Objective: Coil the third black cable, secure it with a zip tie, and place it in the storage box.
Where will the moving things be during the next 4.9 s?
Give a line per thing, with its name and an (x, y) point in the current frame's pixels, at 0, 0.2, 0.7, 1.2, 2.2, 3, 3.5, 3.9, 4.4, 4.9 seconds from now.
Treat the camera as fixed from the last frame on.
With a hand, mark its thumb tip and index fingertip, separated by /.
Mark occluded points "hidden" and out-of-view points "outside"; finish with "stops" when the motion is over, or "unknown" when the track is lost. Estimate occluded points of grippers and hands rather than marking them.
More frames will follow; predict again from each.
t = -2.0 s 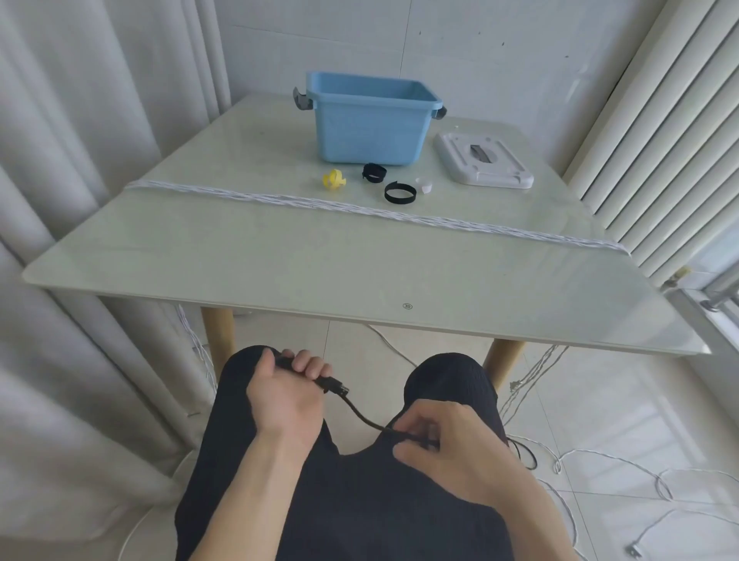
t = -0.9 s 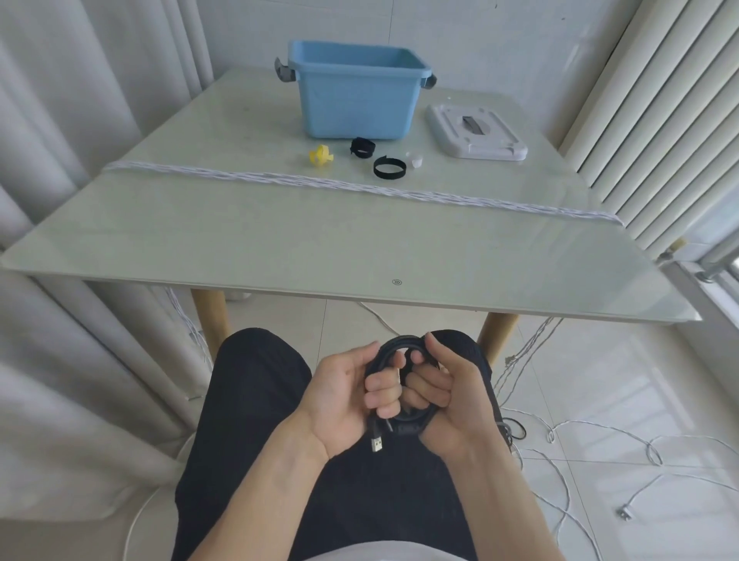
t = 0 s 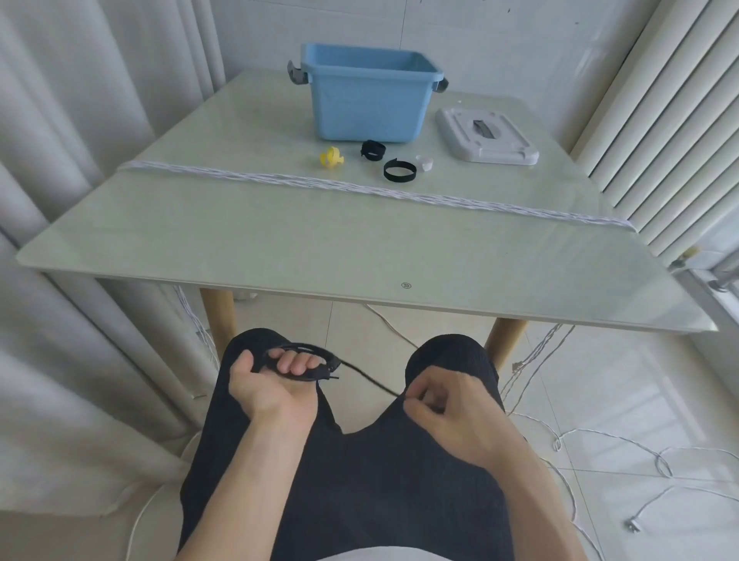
black USB cable: (314, 363) (329, 376) (381, 396) (386, 405) (316, 360) (373, 387) (380, 383) (385, 379) (395, 384) (411, 379)
left hand: (252, 353)/(274, 358) (292, 338)/(310, 346) (391, 352)/(385, 404) (382, 351)/(376, 387) (278, 341)/(276, 363) (384, 358)/(398, 385) (365, 345)/(371, 371) (361, 341)/(374, 355) (368, 342)/(372, 355) (386, 339)/(414, 353)
right hand: (410, 402)/(411, 406) (392, 429)/(388, 430) (390, 370)/(414, 363) (400, 354)/(397, 381) (414, 383)/(412, 397) (414, 357)/(407, 367) (406, 336)/(433, 377) (400, 334)/(405, 369) (400, 342)/(393, 365) (430, 329)/(444, 364)

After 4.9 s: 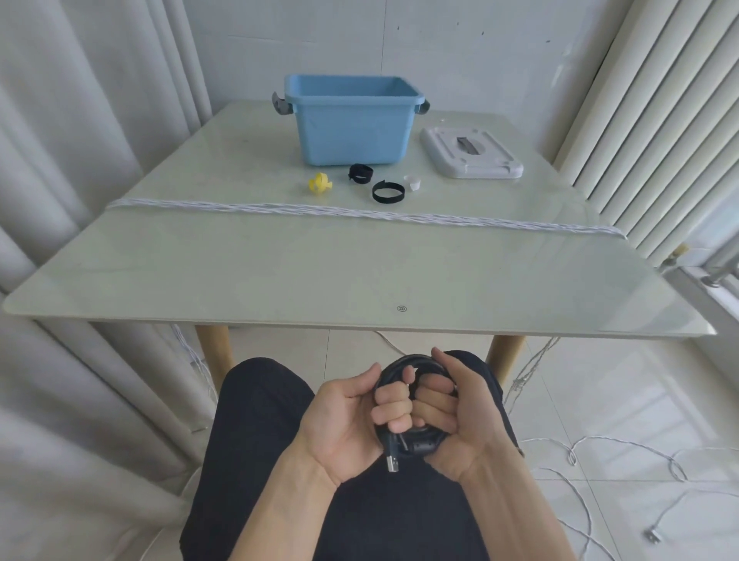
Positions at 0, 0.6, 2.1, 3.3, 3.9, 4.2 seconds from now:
black USB cable: (413, 405) (348, 386) (382, 418) (355, 384) (394, 438) (389, 425)
left hand: (385, 365)/(414, 378) (294, 365)/(303, 391) (359, 364)/(337, 406) (389, 383)/(388, 416) (392, 384)/(353, 430) (375, 370)/(357, 414)
right hand: (429, 352)/(446, 387) (429, 386)/(430, 403) (422, 377)/(425, 404) (388, 423)/(389, 448) (399, 386)/(390, 384) (400, 366)/(389, 417)

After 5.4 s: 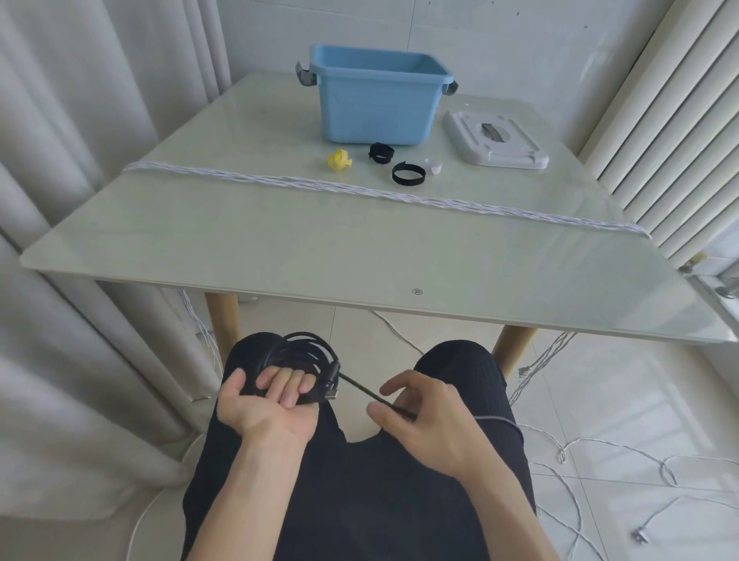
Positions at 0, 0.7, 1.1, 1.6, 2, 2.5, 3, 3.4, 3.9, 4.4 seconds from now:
black USB cable: (304, 364) (342, 360) (338, 354) (349, 356) (338, 358) (386, 402) (394, 397) (384, 388) (398, 381) (340, 368)
left hand: (249, 366)/(264, 385) (308, 327)/(326, 344) (347, 327)/(367, 367) (377, 356)/(366, 385) (352, 346)/(343, 387) (380, 352)/(381, 397) (372, 352)/(381, 385) (349, 346)/(359, 375) (368, 348)/(381, 369) (302, 346)/(300, 364)
right hand: (372, 402)/(381, 398) (377, 396)/(380, 415) (387, 403)/(379, 381) (371, 432)/(383, 406) (454, 375)/(458, 374) (433, 364)/(423, 386) (433, 356)/(421, 375) (417, 359)/(391, 368) (422, 361)/(411, 370) (434, 383)/(432, 387)

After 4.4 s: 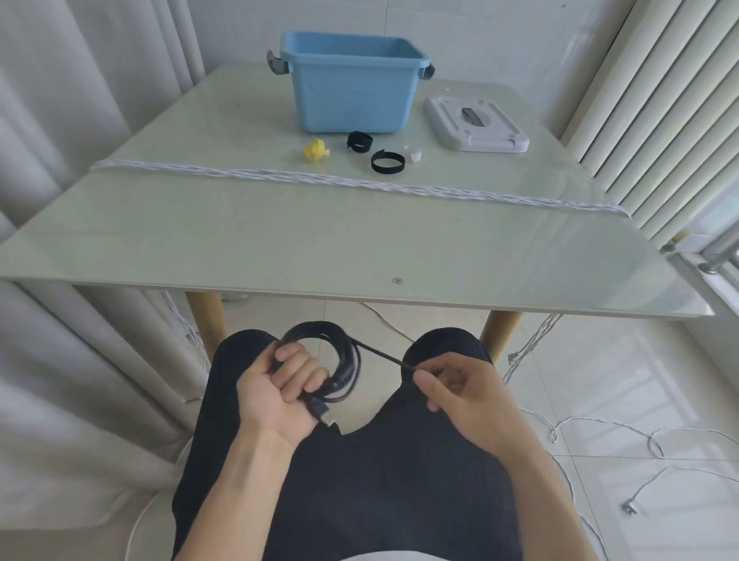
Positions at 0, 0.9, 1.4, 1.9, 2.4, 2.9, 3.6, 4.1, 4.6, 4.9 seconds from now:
black USB cable: (323, 361) (385, 417) (400, 396) (434, 360) (403, 236) (321, 69) (365, 64) (399, 48) (390, 53) (388, 55)
black strap tie: (387, 162) (387, 162) (387, 162) (387, 162) (387, 162) (387, 162) (398, 68) (440, 61) (449, 84) (434, 99)
left hand: (284, 341)/(282, 359) (390, 359)/(380, 417) (388, 341)/(391, 371) (426, 302)/(413, 341) (394, 189)/(388, 207) (293, 22)/(296, 65) (371, 25)/(354, 52) (420, 27)/(404, 53) (406, 27)/(393, 60) (406, 47)/(389, 61)
right hand: (418, 371)/(417, 375) (401, 363)/(389, 364) (420, 336)/(408, 353) (479, 283)/(461, 320) (427, 172)/(418, 204) (416, 140)/(412, 145) (398, 77)/(399, 82) outside/(425, 23) (419, 32)/(421, 44) (417, 61)/(408, 62)

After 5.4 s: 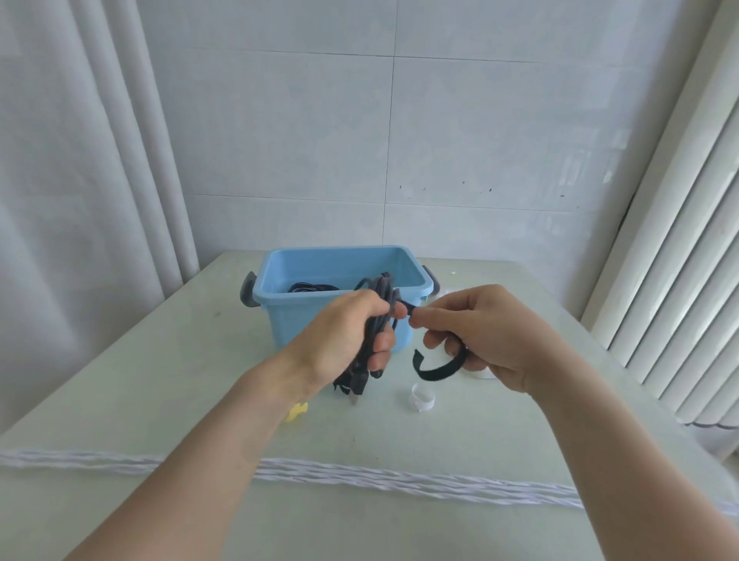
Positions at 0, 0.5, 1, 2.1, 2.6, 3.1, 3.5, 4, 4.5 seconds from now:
black USB cable: (374, 326) (381, 318) (366, 319) (362, 322) (392, 350) (382, 359) (370, 350) (368, 363) (393, 365)
black strap tie: (445, 365) (439, 355) (415, 347) (408, 334) (392, 333) (382, 330) (391, 318) (394, 301) (426, 264)
left hand: (384, 299)/(402, 324) (415, 307)/(419, 315) (398, 313)/(403, 312) (384, 366)/(379, 360) (396, 335)/(401, 337) (390, 342)/(394, 349) (382, 313)/(382, 341) (386, 316)/(365, 347) (394, 302)/(395, 348)
right hand: (411, 321)/(417, 335) (409, 321)/(401, 317) (391, 325)/(382, 313) (374, 326)/(382, 327) (393, 317)/(415, 322) (392, 334)/(403, 329) (394, 340)/(411, 345) (402, 332)/(405, 325) (417, 273)/(417, 278)

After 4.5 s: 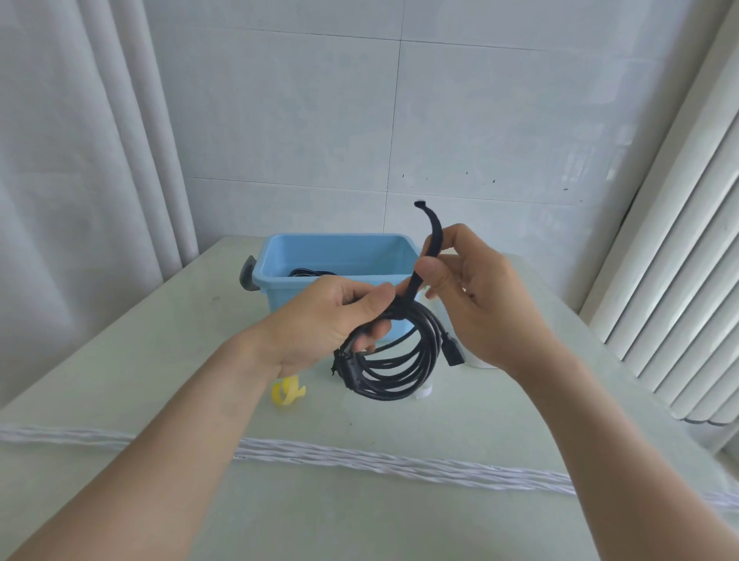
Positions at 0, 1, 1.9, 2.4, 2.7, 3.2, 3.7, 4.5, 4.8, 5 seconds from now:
black USB cable: (393, 349) (403, 382) (399, 380) (415, 381) (416, 373) (403, 350) (382, 334) (378, 330) (371, 350) (362, 348)
black strap tie: (430, 249) (424, 276) (420, 288) (421, 323) (424, 311) (395, 332) (385, 322) (379, 286) (373, 305) (380, 271)
left hand: (396, 287)/(395, 333) (416, 321)/(396, 354) (403, 331)/(419, 309) (417, 329)/(432, 324) (424, 343)/(436, 329) (397, 312)/(412, 308) (381, 292)/(380, 294) (383, 291)/(384, 291) (373, 290)/(381, 304) (363, 293)/(366, 308)
right hand: (420, 258)/(419, 263) (419, 275)/(430, 278) (411, 282)/(419, 292) (418, 341)/(414, 346) (417, 342)/(423, 344) (412, 302)/(421, 297) (373, 357)/(382, 322) (398, 278)/(386, 301) (388, 272)/(377, 292) (370, 324)/(362, 302)

